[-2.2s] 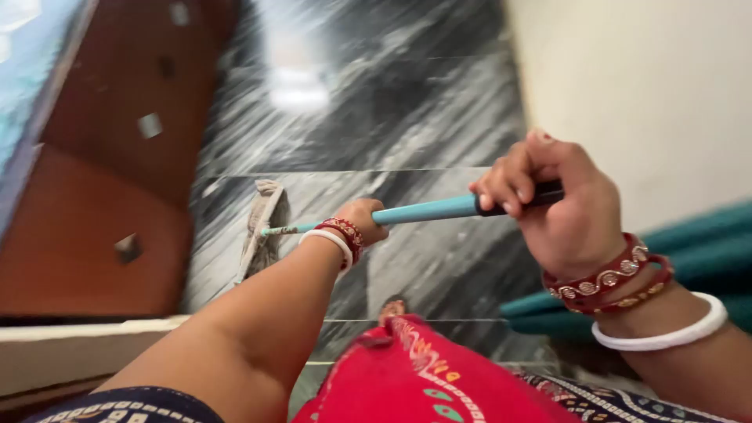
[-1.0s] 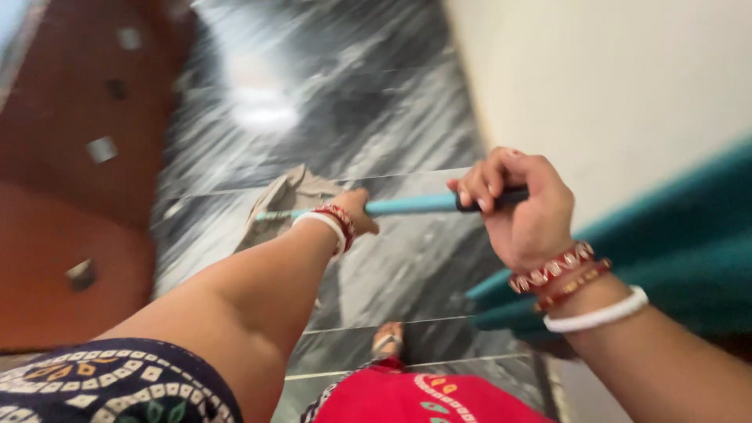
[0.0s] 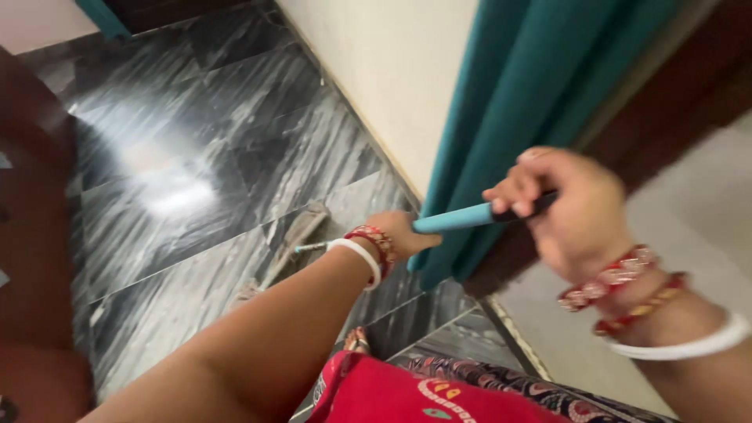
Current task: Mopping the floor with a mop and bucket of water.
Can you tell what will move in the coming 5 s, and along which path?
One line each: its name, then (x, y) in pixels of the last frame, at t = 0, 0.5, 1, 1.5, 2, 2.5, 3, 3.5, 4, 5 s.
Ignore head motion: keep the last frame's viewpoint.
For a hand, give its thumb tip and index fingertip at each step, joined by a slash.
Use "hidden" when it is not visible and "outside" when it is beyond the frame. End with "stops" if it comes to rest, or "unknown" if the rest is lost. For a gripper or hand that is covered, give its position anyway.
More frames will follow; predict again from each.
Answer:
blue long-handled squeegee mop: (418, 226) (353, 189) (176, 172) (207, 159) (456, 228) (374, 178) (282, 171) (437, 219) (477, 253) (472, 279)
grey-brown mop cloth: (291, 243) (254, 223) (110, 183) (135, 174) (199, 186) (278, 201) (230, 142) (328, 225) (377, 241) (365, 227)
left hand: (436, 243)/(411, 240) (374, 203)/(355, 207) (197, 191)/(189, 193) (234, 181)/(223, 180) (463, 243)/(443, 236) (387, 199)/(375, 200) (294, 201)/(288, 191) (430, 233)/(425, 228) (467, 259)/(462, 259) (464, 290)/(456, 273)
right hand: (535, 153)/(538, 188) (436, 88)/(436, 118) (189, 117)/(195, 130) (215, 86)/(226, 107) (619, 107)/(615, 142) (452, 114)/(451, 152) (285, 159)/(288, 169) (541, 175)/(539, 220) (630, 270)/(596, 299) (586, 315)/(578, 363)

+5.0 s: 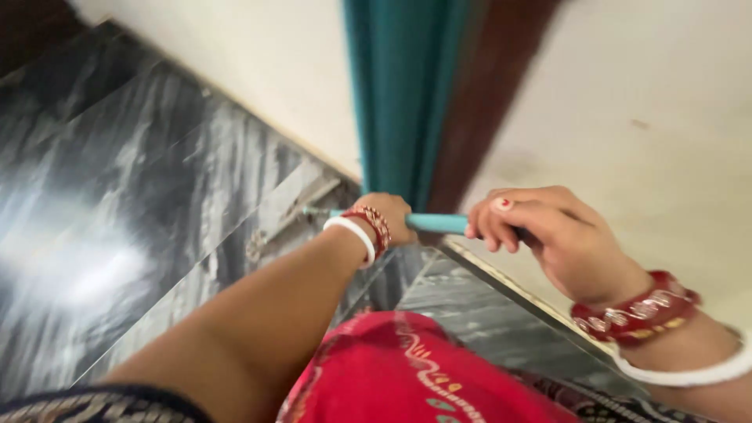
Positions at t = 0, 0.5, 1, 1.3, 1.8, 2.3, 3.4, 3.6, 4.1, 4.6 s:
blue long-handled squeegee mop: (411, 221) (714, 422) (513, 272) (522, 321) outside outside outside outside outside outside
grey-brown mop cloth: (294, 211) (499, 395) (371, 277) (402, 304) outside outside outside outside outside outside
left hand: (411, 237)/(400, 226) (642, 392)/(614, 373) (490, 270)/(477, 265) (492, 315)/(483, 302) outside (676, 421)/(644, 403) outside outside outside outside
right hand: (506, 204)/(514, 247) outside (724, 299)/(691, 310) (712, 374)/(703, 422) unknown

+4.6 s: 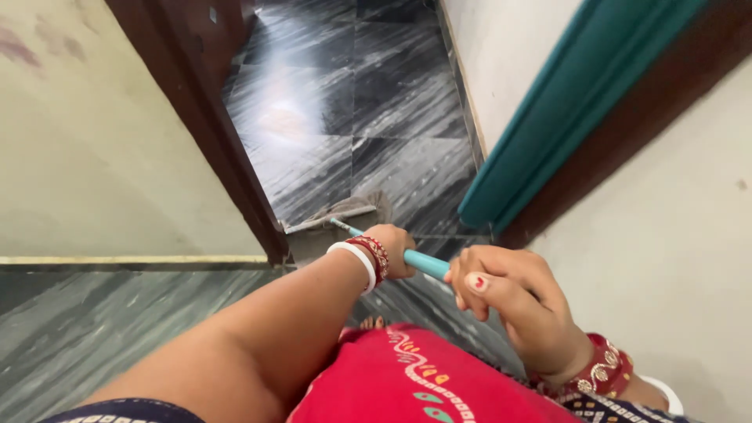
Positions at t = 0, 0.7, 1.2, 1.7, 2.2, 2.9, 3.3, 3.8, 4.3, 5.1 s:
blue long-handled squeegee mop: (410, 256) (431, 395) (482, 299) (455, 211) (532, 98) (520, 88) (554, 113) (551, 148) (699, 256) outside
grey-brown mop cloth: (329, 229) (329, 348) (342, 264) (344, 220) (436, 139) (443, 120) (441, 162) (448, 154) (525, 244) outside
left hand: (409, 269)/(405, 263) (423, 377)/(422, 364) (473, 310)/(464, 294) (447, 234)/(437, 230) (511, 131)/(498, 134) (512, 120)/(500, 122) (550, 139)/(535, 141) (544, 178)/(527, 180) (724, 280)/(682, 282) outside
right hand: (483, 276)/(490, 310) outside outside/(698, 302) (630, 130)/(604, 150) outside outside outside/(715, 14) (707, 65)/(705, 78) outside outside

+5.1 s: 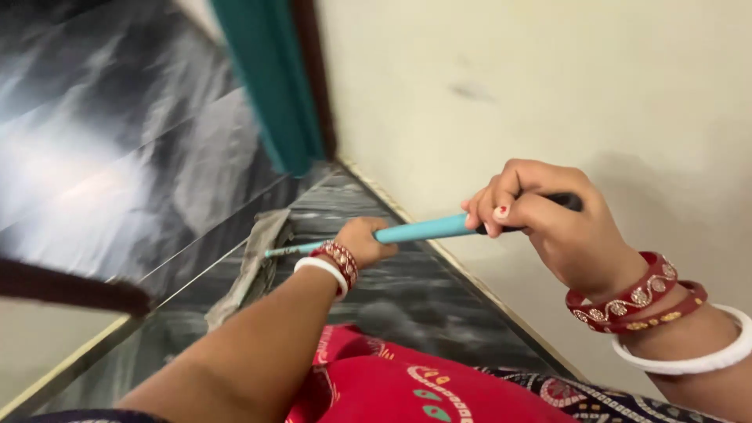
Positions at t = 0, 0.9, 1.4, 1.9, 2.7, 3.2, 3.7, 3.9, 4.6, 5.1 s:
blue long-handled squeegee mop: (383, 236) outside outside hidden hidden hidden hidden hidden hidden hidden
grey-brown mop cloth: (251, 266) (456, 412) outside outside hidden hidden hidden hidden hidden hidden
left hand: (395, 248)/(386, 243) outside outside outside unknown
right hand: (507, 206)/(505, 220) outside outside unknown

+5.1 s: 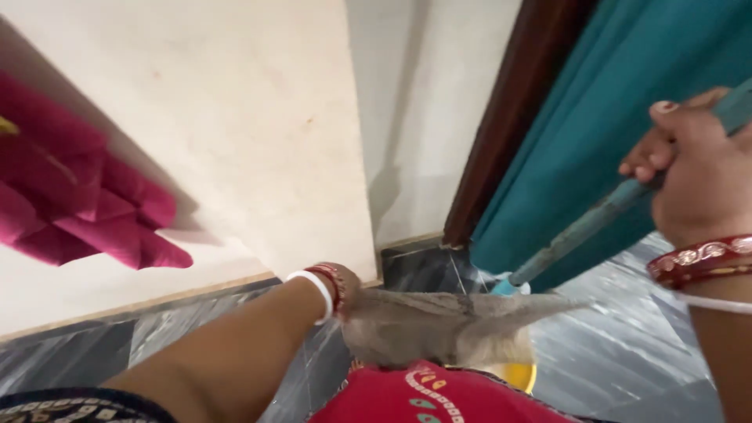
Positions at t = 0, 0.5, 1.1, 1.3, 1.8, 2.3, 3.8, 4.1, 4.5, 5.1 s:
blue long-handled squeegee mop: (670, 165) (533, 159) (447, 182) (411, 161) (370, 257) stops
grey-brown mop cloth: (441, 327) (449, 298) (404, 281) (393, 274) (393, 245) (578, 279) (500, 363) (510, 354) (496, 364) (499, 364)
left hand: (349, 322)/(342, 306) (463, 287)/(475, 263) (409, 262)/(414, 267) (394, 259)/(400, 262) (402, 208)/(413, 212) (606, 195)/(636, 229) (501, 351)/(505, 347) (544, 338)/(548, 338) (507, 361)/(521, 348) (526, 362)/(529, 358)
right hand: (668, 103)/(674, 125) (474, 174)/(476, 170) (394, 201)/(389, 195) (363, 184)/(362, 179) (443, 242)/(440, 242) (615, 294)/(599, 288) (506, 357)/(507, 355) (533, 350)/(541, 343) (509, 366)/(512, 360) (522, 365)/(528, 358)

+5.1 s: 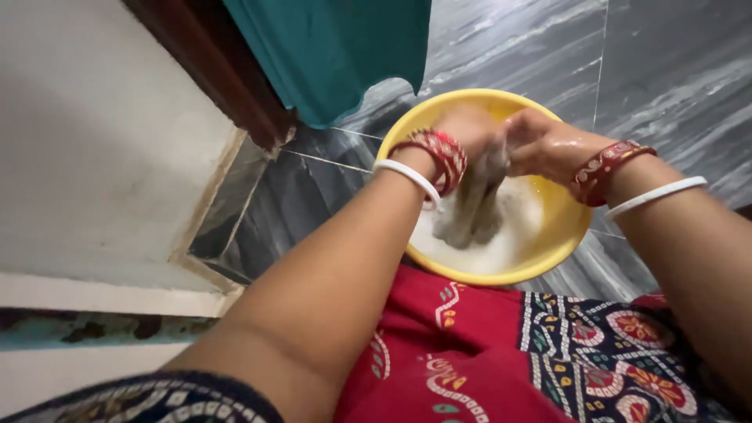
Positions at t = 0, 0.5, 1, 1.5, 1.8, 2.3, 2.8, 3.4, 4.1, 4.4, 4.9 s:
grey-brown mop cloth: (476, 194) (485, 127) (468, 151) (454, 171) (472, 132) (454, 191) (511, 43) (487, 114) (482, 131) (477, 116) (460, 116)
left hand: (498, 147)/(493, 140) (477, 53)/(479, 62) (426, 221)/(422, 210) (441, 200)/(425, 146) (432, 200)/(423, 144) (452, 201)/(424, 119) (485, 109)/(475, 89) (467, 106)/(481, 97) (446, 90)/(452, 75) (482, 101)/(488, 55) (405, 45)/(417, 41)
right hand: (505, 150)/(499, 134) (480, 174)/(475, 144) (458, 218)/(448, 206) (478, 152)/(463, 129) (507, 92)/(493, 62) (465, 193)/(457, 170) unknown

